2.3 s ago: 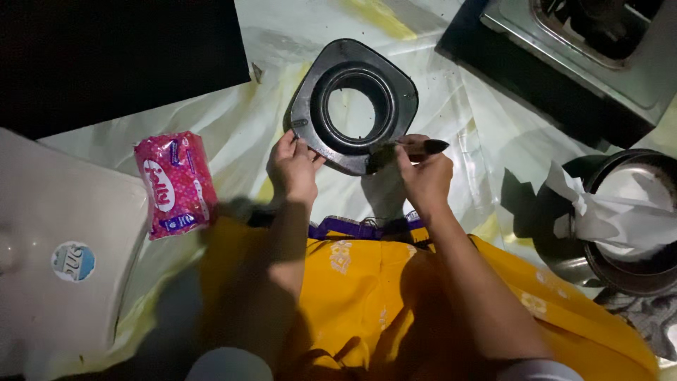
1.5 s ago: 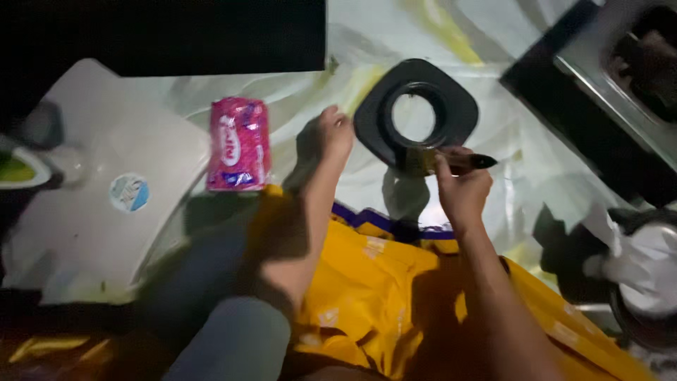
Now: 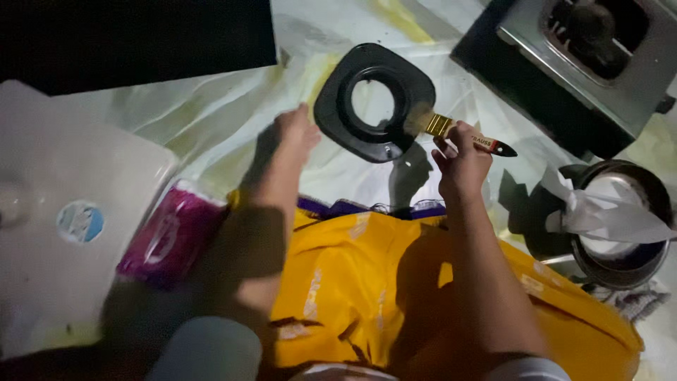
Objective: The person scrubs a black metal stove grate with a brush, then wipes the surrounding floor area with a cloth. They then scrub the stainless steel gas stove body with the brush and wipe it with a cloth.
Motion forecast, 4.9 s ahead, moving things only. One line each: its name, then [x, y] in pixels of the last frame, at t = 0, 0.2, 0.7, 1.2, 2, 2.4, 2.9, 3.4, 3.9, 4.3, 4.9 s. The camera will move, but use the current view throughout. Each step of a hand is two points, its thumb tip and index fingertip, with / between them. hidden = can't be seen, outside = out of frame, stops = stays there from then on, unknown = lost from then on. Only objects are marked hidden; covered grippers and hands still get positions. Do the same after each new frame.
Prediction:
black metal stove grate: [374, 103] [372, 102] [374, 97] [385, 93] [387, 87] [383, 88] [388, 89] [381, 81] [382, 82] [373, 81] [395, 73]
wooden-handled paintbrush: [460, 133] [453, 143] [458, 131] [453, 132] [476, 86] [486, 79] [478, 117] [449, 67] [388, 52] [405, 41] [387, 103]
left hand: [308, 103]/[310, 113] [329, 124]/[331, 133] [334, 126]/[329, 123] [338, 126]/[330, 118] [334, 123]/[328, 117] [332, 123]/[322, 115] [331, 122]/[314, 110] [329, 123]/[311, 111] [334, 120]/[319, 104] [335, 118]/[320, 104] [337, 111]/[324, 92]
right hand: [460, 126]/[457, 126] [452, 138]/[451, 134] [448, 125]/[448, 122] [442, 127]/[441, 126] [466, 81]/[467, 79] [482, 74]/[484, 68] [473, 108]/[473, 106] [445, 72]/[449, 67] [388, 72]/[385, 52] [397, 43]/[398, 27] [377, 105]/[375, 95]

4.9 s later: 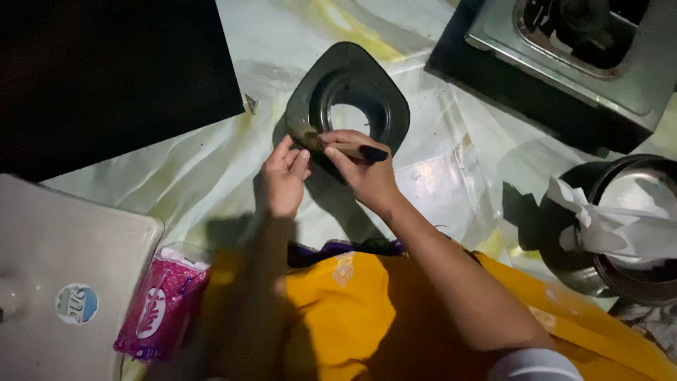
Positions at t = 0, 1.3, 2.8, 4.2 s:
black metal stove grate: [347, 111] [339, 122] [318, 104] [365, 152]
wooden-handled paintbrush: [341, 146] [399, 169] [487, 159] [490, 175]
left hand: [302, 154]/[288, 137] [296, 159]/[280, 139] [275, 151]/[269, 127] [303, 155]/[309, 160]
right hand: [330, 151]/[327, 141] [394, 169]/[393, 165] [479, 152]/[478, 147] [489, 169]/[491, 162]

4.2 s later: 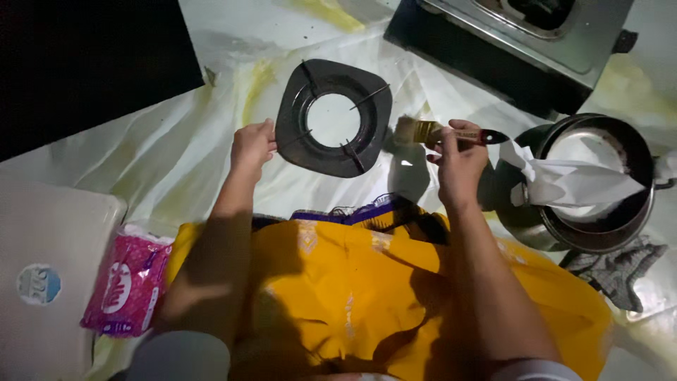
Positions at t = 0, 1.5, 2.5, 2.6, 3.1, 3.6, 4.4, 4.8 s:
black metal stove grate: [333, 117] [341, 108] [334, 97] [336, 102] [334, 103] [333, 103] [320, 86] [330, 95]
wooden-handled paintbrush: [449, 134] [369, 99] [315, 113] [370, 85] [371, 66] [337, 64] [311, 106] [369, 74]
left hand: [270, 121]/[277, 127] [291, 142]/[287, 132] [286, 140]/[281, 128] [287, 141]/[282, 131] [283, 140]/[280, 128] [283, 138]/[278, 125] [274, 131]/[270, 120] [280, 132]/[277, 122]
right hand: [447, 128]/[450, 122] [356, 99]/[356, 93] [314, 115]/[314, 111] [363, 77]/[359, 79] [369, 67]/[371, 55] [331, 60]/[331, 61] [309, 117]/[301, 103] [359, 69]/[360, 58]

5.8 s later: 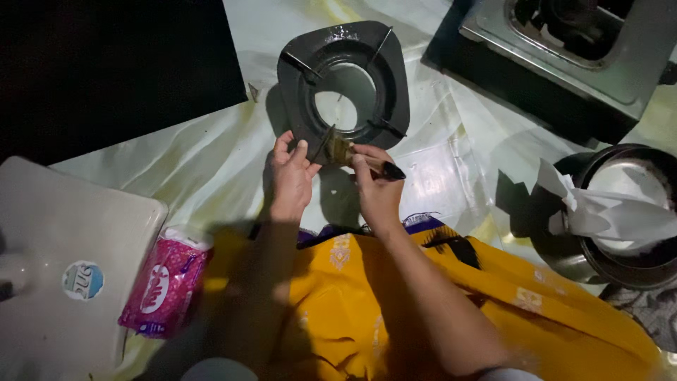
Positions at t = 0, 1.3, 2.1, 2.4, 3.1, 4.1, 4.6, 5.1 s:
black metal stove grate: [344, 91] [343, 100] [348, 117] [347, 113] [337, 131] [345, 108] [335, 96] [330, 100]
wooden-handled paintbrush: [363, 159] [384, 138] [426, 120] [411, 135] [439, 154] [420, 146] [396, 124] [394, 134]
left hand: [302, 144]/[296, 135] [303, 142]/[294, 132] [300, 143]/[296, 131] [299, 143]/[294, 132] [286, 137]/[285, 134] [314, 155]/[302, 141] [306, 146]/[286, 135] [302, 145]/[278, 131]
right hand: [359, 158]/[359, 151] [373, 139]/[373, 133] [416, 118]/[415, 114] [396, 140]/[398, 132] [434, 151]/[433, 144] [414, 141]/[412, 136] [389, 121]/[386, 116] [393, 131]/[392, 129]

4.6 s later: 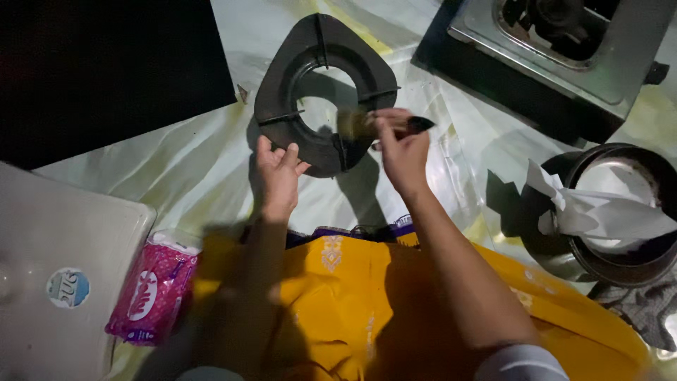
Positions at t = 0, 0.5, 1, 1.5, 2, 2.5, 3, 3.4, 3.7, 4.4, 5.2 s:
black metal stove grate: [325, 95] [322, 100] [162, 102] [148, 138] [149, 145] stops
wooden-handled paintbrush: [385, 124] [389, 134] [308, 146] [301, 147] [438, 138] [425, 147] [454, 174] [444, 177] stops
gray checkered cloth: [637, 309] [637, 309] [637, 309] [637, 309] [637, 309] [637, 309] [637, 309] [637, 309] [637, 309] outside [431, 129]
stainless steel gas stove: [547, 51] [547, 51] [547, 51] [547, 51] [547, 51] [547, 51] [547, 51] [547, 51] [547, 51] [547, 51] [522, 33]
left hand: [296, 145]/[276, 134] [292, 145]/[268, 130] [158, 162]/[158, 156] [164, 177]/[154, 174] [156, 174]/[174, 171] [361, 152]/[374, 164] [412, 147]/[418, 159] [404, 141]/[404, 155] [469, 147]/[466, 148] [468, 160]/[463, 147] [422, 168]/[416, 138]
right hand: [379, 121]/[376, 116] [383, 130]/[382, 128] [307, 141]/[306, 136] [304, 137]/[301, 137] [449, 133]/[443, 129] [424, 171]/[417, 157] [441, 186]/[441, 176] [451, 146]/[465, 142] outside outside [497, 71]/[519, 32]

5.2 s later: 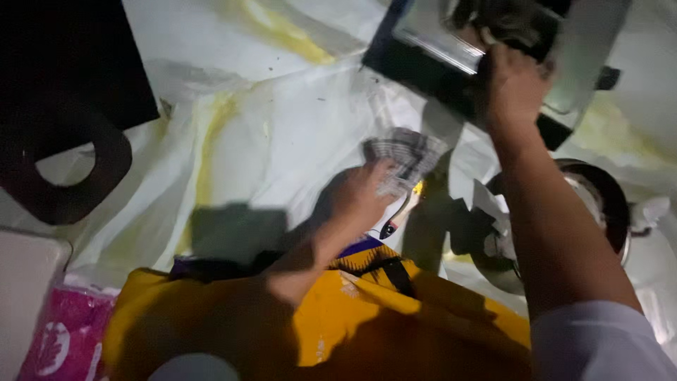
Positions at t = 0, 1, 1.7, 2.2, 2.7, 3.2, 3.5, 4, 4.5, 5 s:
gray checkered cloth: [405, 159] [317, 214] [254, 170] [198, 122] [418, 139] [297, 90] [418, 114] [290, 51] [385, 18] [190, 43]
stainless steel gas stove: [502, 53] [520, 46] stops
left hand: [395, 196]/[390, 163] [325, 230]/[330, 221] [243, 210]/[235, 173] [169, 143]/[146, 117] [253, 152]/[254, 145] [229, 135]/[236, 133] [230, 132]/[240, 134] [211, 124]/[218, 124] [185, 136]/[195, 125] [156, 148]/[169, 134]
right hand: [476, 91]/[500, 52] [362, 177]/[362, 158] [237, 204]/[223, 167] [208, 141]/[206, 116] [418, 143]/[446, 113] [310, 106]/[316, 67] [435, 107]/[450, 86] [286, 71]/[287, 38] [382, 21]/outside [201, 56]/[189, 19]

